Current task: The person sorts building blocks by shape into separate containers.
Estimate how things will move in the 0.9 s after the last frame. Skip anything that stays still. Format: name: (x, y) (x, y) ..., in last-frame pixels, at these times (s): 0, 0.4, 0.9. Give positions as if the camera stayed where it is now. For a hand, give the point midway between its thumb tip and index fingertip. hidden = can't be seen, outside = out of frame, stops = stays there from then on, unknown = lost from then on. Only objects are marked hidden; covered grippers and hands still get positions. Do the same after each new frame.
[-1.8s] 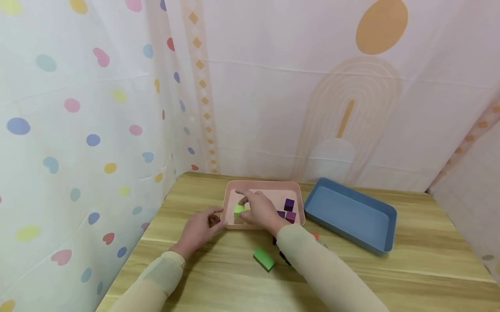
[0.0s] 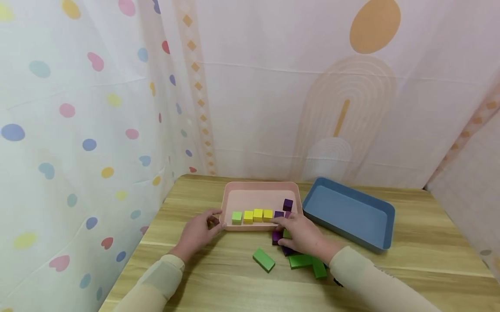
purple cube: (277, 237) (277, 238) (275, 221)
right hand: (262, 231) (261, 234) (261, 213)

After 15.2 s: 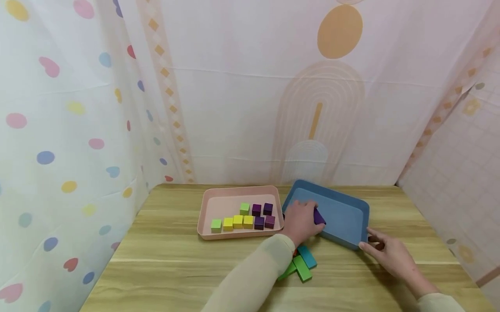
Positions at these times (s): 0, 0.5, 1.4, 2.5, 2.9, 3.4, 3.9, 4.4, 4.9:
orange rectangular block: hidden hidden (292, 244) (293, 246) (292, 247) (317, 227) (341, 229) (342, 234) (343, 234)
left hand: (308, 214) (310, 216) (284, 243) (285, 245) (284, 246) (308, 230) (329, 227) (329, 229) (287, 253)

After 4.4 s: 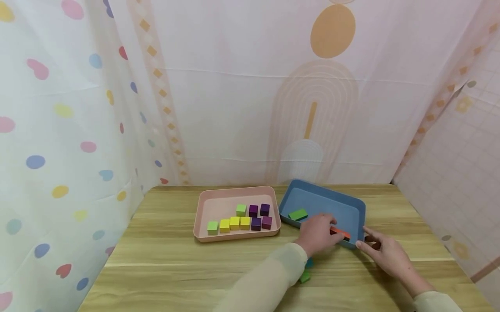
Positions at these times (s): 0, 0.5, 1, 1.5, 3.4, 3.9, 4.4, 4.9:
green rectangular block: (282, 271) (282, 271) (282, 271) (282, 264) (295, 206) (290, 209) stops
left hand: (326, 228) (285, 253) (268, 272) (268, 264) (284, 204) (297, 252) (295, 274) (296, 267)

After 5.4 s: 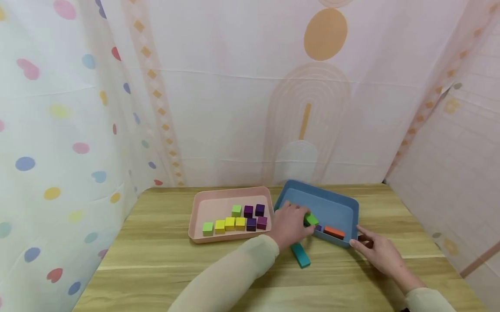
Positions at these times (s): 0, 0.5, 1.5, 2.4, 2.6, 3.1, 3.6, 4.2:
teal rectangular block: (301, 255) (301, 255) (301, 255) (302, 257) (303, 258) (309, 246) (327, 222) hidden
left hand: (300, 219) (302, 216) (302, 222) (294, 260) (294, 258) (300, 245) (317, 222) unknown

